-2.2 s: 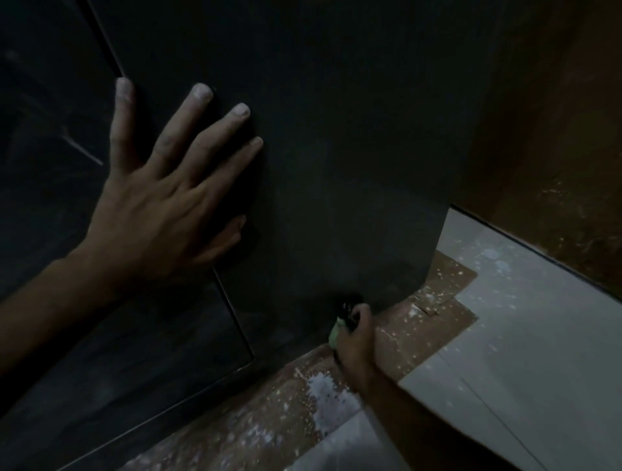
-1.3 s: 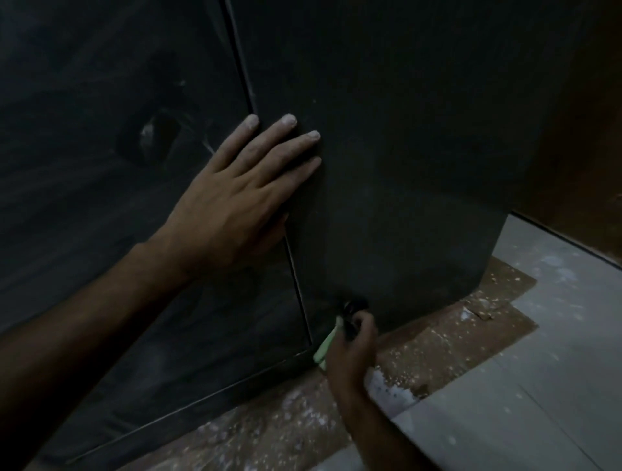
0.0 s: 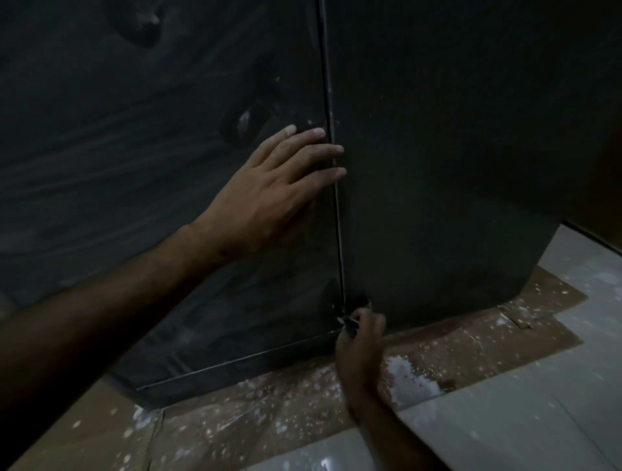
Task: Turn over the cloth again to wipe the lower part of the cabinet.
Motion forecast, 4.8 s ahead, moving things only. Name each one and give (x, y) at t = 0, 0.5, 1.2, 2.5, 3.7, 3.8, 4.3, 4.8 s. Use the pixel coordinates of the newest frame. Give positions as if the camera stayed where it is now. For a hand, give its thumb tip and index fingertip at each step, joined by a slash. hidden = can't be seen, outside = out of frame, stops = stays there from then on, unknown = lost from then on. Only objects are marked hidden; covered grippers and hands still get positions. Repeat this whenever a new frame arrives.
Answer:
green and grey cleaning cloth: (350, 321) (271, 342) (328, 344) (216, 386) (264, 338) (202, 366) (203, 382) (215, 365)
left hand: (312, 192)/(335, 160) (153, 253)/(156, 203) (147, 270)/(149, 213) (144, 265)/(145, 212) (143, 266)/(144, 212) (145, 267)/(145, 212) (150, 266)/(150, 219) (182, 404)/(178, 348)
right hand: (342, 331)/(349, 314) (264, 359)/(268, 340) (324, 339)/(339, 327) (225, 376)/(236, 357) (253, 340)/(269, 328) (196, 362)/(207, 344) (209, 366)/(212, 356) (220, 343)/(203, 335)

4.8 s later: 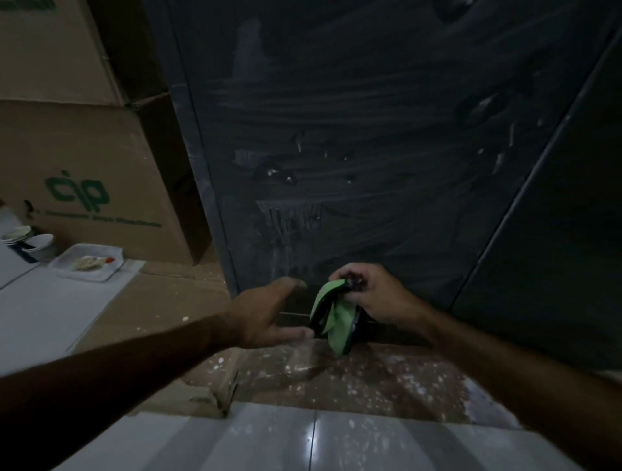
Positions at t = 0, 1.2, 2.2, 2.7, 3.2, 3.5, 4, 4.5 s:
green and grey cleaning cloth: (335, 313) (270, 328) (271, 309) (264, 319) (257, 329) (311, 329) (277, 307) (238, 287)
left hand: (313, 331)/(306, 287) (276, 336)/(266, 336) (269, 308)/(250, 318) unknown
right hand: (342, 296)/(333, 284) (370, 327)/(367, 318) (438, 336)/(408, 290) (441, 330)/(407, 291) stops

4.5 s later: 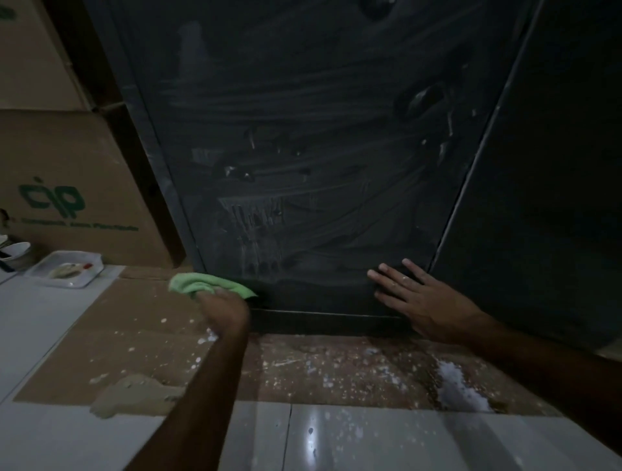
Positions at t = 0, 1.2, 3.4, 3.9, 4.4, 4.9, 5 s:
green and grey cleaning cloth: (211, 286) (312, 276) (432, 255) (375, 219) (269, 253) (214, 248) (195, 201)
left hand: (222, 292)/(219, 296) (302, 295)/(299, 260) (233, 288)/(267, 278) (217, 269)/(203, 260) (216, 288)/(192, 253) (185, 278)/(189, 255) (175, 282)/(191, 257)
right hand: (411, 319)/(378, 286) (410, 322)/(379, 289) (393, 264)/(418, 252) (358, 247)/(366, 223) (261, 274)/(246, 262) (203, 274)/(195, 268) (190, 227)/(176, 205)

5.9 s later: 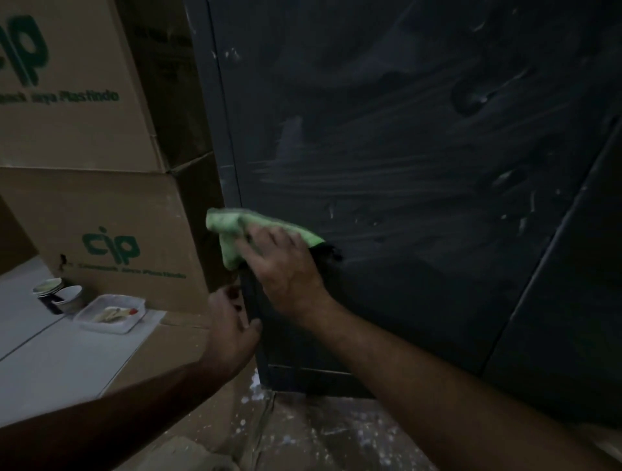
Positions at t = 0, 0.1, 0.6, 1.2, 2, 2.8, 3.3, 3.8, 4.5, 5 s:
green and grey cleaning cloth: (258, 231) (276, 273) (426, 211) (514, 229) (535, 216) (382, 274) (430, 231) (569, 135) (445, 94) (433, 74)
left hand: (256, 320)/(244, 291) (259, 311)/(245, 284) (294, 301)/(312, 269) (304, 290)/(323, 258) (306, 289)/(324, 255) (302, 283)/(295, 259) (291, 277)/(295, 247) (300, 272)/(315, 235) stops
right hand: (257, 256)/(242, 235) (278, 303)/(262, 290) (424, 239)/(436, 213) (482, 260)/(505, 242) (516, 249)/(537, 227) (378, 285)/(376, 283) (433, 244)/(426, 234) (589, 167)/(572, 131) (459, 133)/(438, 107) (448, 119)/(426, 90)

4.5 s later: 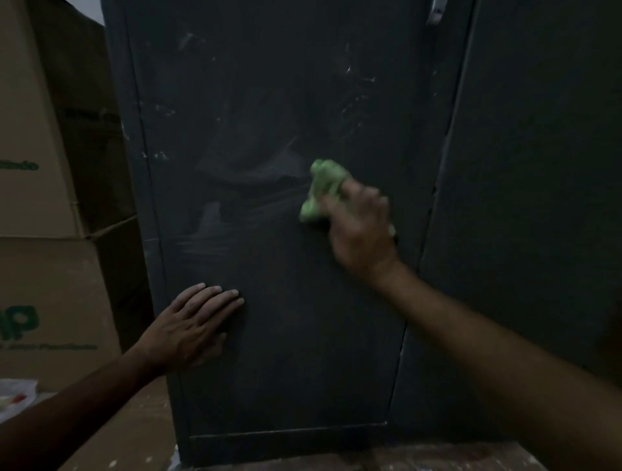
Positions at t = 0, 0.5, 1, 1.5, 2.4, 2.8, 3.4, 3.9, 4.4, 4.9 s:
green and grey cleaning cloth: (327, 189) (316, 178) (265, 191) (222, 200) (159, 211) (150, 232) (245, 348) (214, 368) (198, 354) (193, 87)
left hand: (224, 331)/(237, 293) (224, 329)/(236, 293) (198, 313)/(200, 271) (193, 314)/(177, 282) (190, 311)/(137, 282) (192, 312)/(128, 274) (165, 283)/(174, 245) (144, 238)/(156, 209) (161, 262)/(170, 224) (175, 240)/(176, 228)
right hand: (339, 216)/(323, 198) (329, 207)/(313, 187) (277, 217)/(258, 199) (240, 220)/(224, 197) (176, 232)/(154, 209) (168, 255)/(147, 233) (263, 371)/(249, 366) (221, 391)/(206, 385) (212, 378)/(194, 370) (204, 127)/(199, 89)

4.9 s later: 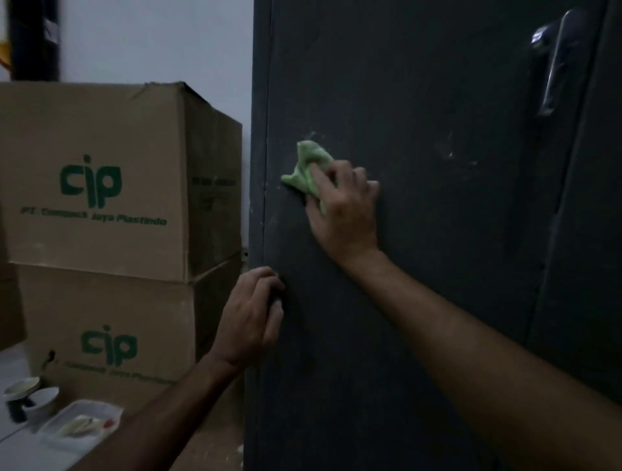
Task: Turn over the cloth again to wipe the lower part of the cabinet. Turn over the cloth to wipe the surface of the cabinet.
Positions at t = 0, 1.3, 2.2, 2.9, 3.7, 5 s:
green and grey cleaning cloth: (309, 171) (520, 158) (423, 333) (480, 378) (492, 414) (456, 407)
left hand: (278, 299)/(278, 287) (314, 305)/(304, 259) (437, 307)/(435, 316) (510, 396)/(459, 349) (485, 380)/(482, 406) (395, 337)/(375, 336)
right hand: (314, 202)/(314, 172) (527, 185)/(530, 153) (423, 322)/(421, 309) (477, 334)/(458, 336) (474, 351)/(481, 357) (506, 338)/(495, 344)

